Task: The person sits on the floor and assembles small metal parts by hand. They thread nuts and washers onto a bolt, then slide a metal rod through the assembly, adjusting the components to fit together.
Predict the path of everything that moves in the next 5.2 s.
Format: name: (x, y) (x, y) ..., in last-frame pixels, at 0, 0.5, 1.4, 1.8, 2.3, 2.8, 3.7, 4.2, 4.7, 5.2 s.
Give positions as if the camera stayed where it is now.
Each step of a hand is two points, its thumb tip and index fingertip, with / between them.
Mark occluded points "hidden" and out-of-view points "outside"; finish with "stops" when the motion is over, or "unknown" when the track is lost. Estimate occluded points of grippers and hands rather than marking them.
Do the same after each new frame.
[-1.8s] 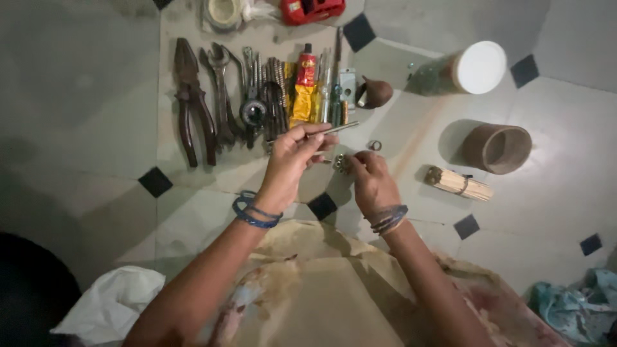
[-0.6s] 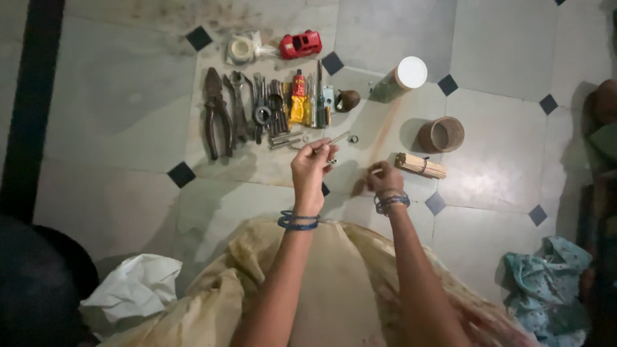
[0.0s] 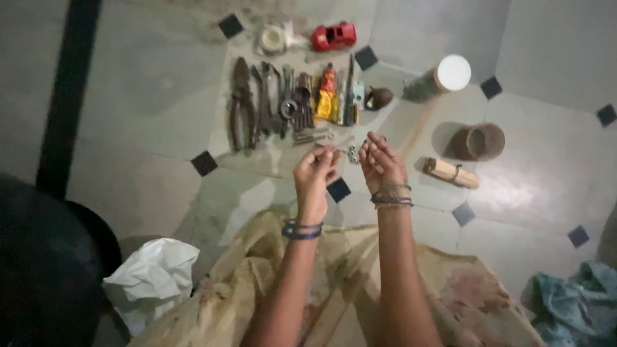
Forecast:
long steel bolt: (335, 150) (357, 167) (371, 165) (373, 165) (374, 170) (369, 170) (361, 153) (355, 157) (366, 175) (363, 175)
dark metal ring washer: (368, 141) (385, 162) (397, 153) (396, 152) (388, 158) (378, 160) (355, 173) (337, 172) (341, 182) (337, 180)
steel hex nut: hidden hidden hidden hidden hidden hidden hidden (359, 172) (389, 166) (387, 170)
left hand: (328, 153)/(332, 150) (342, 169)/(350, 165) (360, 171)/(365, 164) (362, 173)/(366, 165) (370, 179)/(367, 170) (368, 184)/(368, 161) (349, 174)/(355, 162) (332, 173)/(340, 166) (334, 182)/(344, 176) (330, 180)/(341, 174)
right hand: (375, 145)/(372, 133) (395, 164)/(392, 151) (409, 162)/(404, 152) (400, 161)/(399, 153) (392, 162)/(394, 154) (381, 165)/(384, 157) (381, 176)/(374, 166) (358, 178)/(363, 170) (393, 171)/(393, 156) (391, 176)/(390, 162)

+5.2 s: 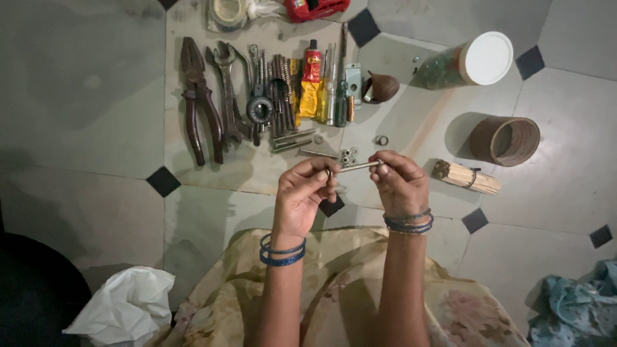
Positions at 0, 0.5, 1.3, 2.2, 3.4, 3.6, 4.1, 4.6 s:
long steel bolt: (354, 168) (352, 170) (355, 172) (367, 160) (351, 154) stops
steel hex nut: (380, 163) (380, 164) (382, 170) (388, 150) (364, 144) (364, 144) (363, 147) (355, 148)
left hand: (321, 174)/(333, 168) (318, 174)/(330, 168) (323, 176)/(334, 170) (334, 175)/(343, 167) (340, 167)/(348, 174) (339, 169)/(349, 174) (342, 169)/(349, 171) (340, 167)/(347, 169)
right hand: (384, 169)/(382, 154) (395, 157)/(374, 162) (389, 161)/(383, 171) (390, 161)/(387, 141) (441, 152)/(397, 137) (439, 152)/(389, 140) (433, 154)/(388, 140) (425, 152)/(387, 140)

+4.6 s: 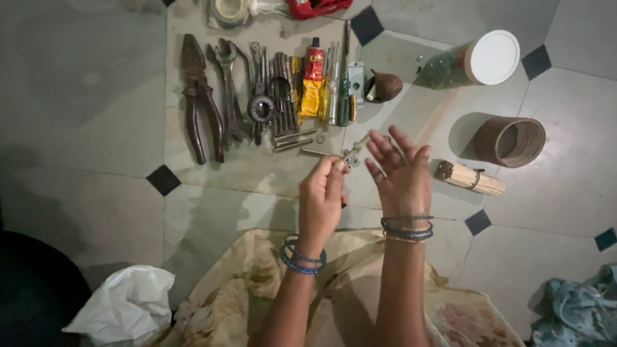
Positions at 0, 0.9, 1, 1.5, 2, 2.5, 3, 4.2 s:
long steel bolt: (354, 149) (346, 148) (351, 149) (344, 147) (368, 153) (358, 166) (357, 166) (355, 174)
steel hex nut: (358, 146) (345, 149) (350, 151) (339, 153) (367, 157) (361, 166) (367, 167) (355, 174)
left hand: (342, 164)/(349, 167) (335, 160)/(344, 167) (339, 164)/(346, 166) (334, 158)/(344, 166) (351, 167)/(354, 163) (338, 165)/(341, 157) (341, 167)/(339, 159) (342, 171)/(340, 164)
right hand: (429, 149)/(390, 137) (414, 148)/(381, 139) (412, 150)/(379, 140) (403, 149)/(377, 143) (377, 152)/(364, 149) (355, 170)/(357, 160) (361, 174)/(368, 161) (353, 182)/(360, 172)

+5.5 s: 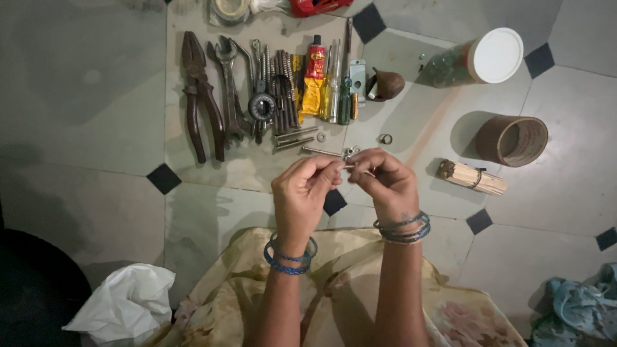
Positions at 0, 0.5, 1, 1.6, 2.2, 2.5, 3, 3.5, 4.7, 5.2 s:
steel hex nut: (356, 168) (355, 167) (360, 162) (362, 159) (360, 159) (359, 161) (366, 160) (363, 160) stops
right hand: (356, 170)/(356, 166) (358, 172)/(360, 161) (365, 166)/(365, 156) (362, 166)/(368, 142) (363, 164)/(369, 146) (360, 168)/(368, 143) (367, 164)/(374, 152) (365, 167)/(372, 147) (363, 162)/(366, 150) (363, 166)/(367, 152)

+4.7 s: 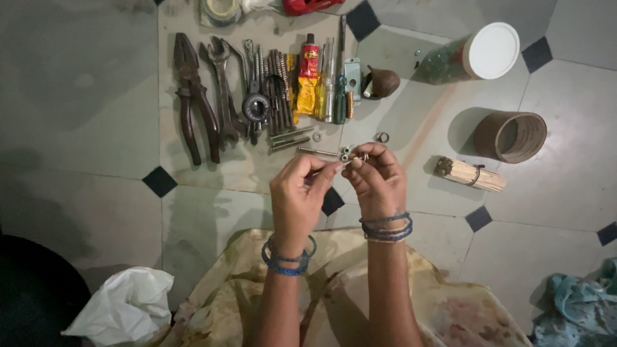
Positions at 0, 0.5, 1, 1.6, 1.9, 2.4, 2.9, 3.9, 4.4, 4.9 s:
long steel bolt: (341, 165) (340, 167) (327, 159) (323, 159) (323, 160) (319, 157) (306, 151) (307, 152) (316, 157) (372, 165)
dark metal ring washer: (364, 158) (364, 161) (342, 170) (341, 169) (340, 168) (339, 167) (328, 158) (325, 158) (327, 167) (345, 168)
steel hex nut: (357, 160) (357, 164) (337, 166) (338, 167) (338, 168) (335, 164) (323, 156) (321, 156) (324, 164) (351, 166)
left hand: (337, 163)/(330, 166) (334, 165)/(329, 172) (328, 162)/(330, 158) (323, 165)/(326, 158) (321, 163)/(324, 157) (319, 160)/(321, 151) (304, 154)/(307, 145) (306, 156)/(306, 146) (315, 158)/(313, 149) (348, 170)/(349, 151)
right hand: (359, 162)/(361, 150) (358, 165)/(363, 152) (352, 168)/(343, 163) (343, 166)/(331, 156) (349, 173)/(340, 163) (350, 164)/(336, 156) (356, 168)/(347, 164) (352, 176)/(336, 160) (339, 175)/(333, 161) (360, 166)/(361, 156)

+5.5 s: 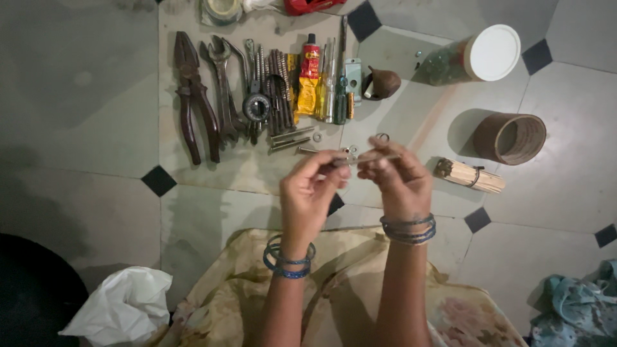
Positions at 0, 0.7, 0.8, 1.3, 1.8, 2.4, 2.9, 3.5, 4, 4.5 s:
long steel bolt: (364, 160) (329, 147) (333, 150) (359, 159) (353, 158) (347, 152) (347, 153) (352, 165) (353, 170) (353, 171)
dark metal ring washer: (337, 163) (326, 160) (325, 162) (337, 171) (335, 168) (333, 163) (326, 169) (322, 173) stops
steel hex nut: (342, 162) (342, 166) (342, 167) (341, 170) (339, 166) (333, 166) (329, 166) (326, 172) stops
small metal washer: hidden (358, 165) (362, 164) (381, 146) (369, 149) (342, 161) (330, 167) (327, 171) (330, 174) (331, 175)
steel hex nut: hidden (346, 165) (346, 165) hidden hidden hidden (348, 165) (382, 158) (382, 165) (380, 166)
left hand: (343, 170)/(343, 153) (323, 163)/(326, 153) (320, 163)/(326, 154) (329, 171)/(341, 165) (331, 171)/(338, 158) (329, 167)/(328, 155) (318, 170)/(322, 158) (313, 172)/(318, 164) (316, 172)/(323, 165) (316, 175)/(324, 168)
right hand: (380, 163)/(377, 148) (357, 165)/(362, 159) (362, 163)/(367, 157) (384, 153)/(387, 143) (372, 158)/(373, 146) (352, 169)/(348, 155) (344, 168)/(352, 164) (387, 164)/(388, 149) (384, 167)/(380, 157) (404, 157)/(376, 161)

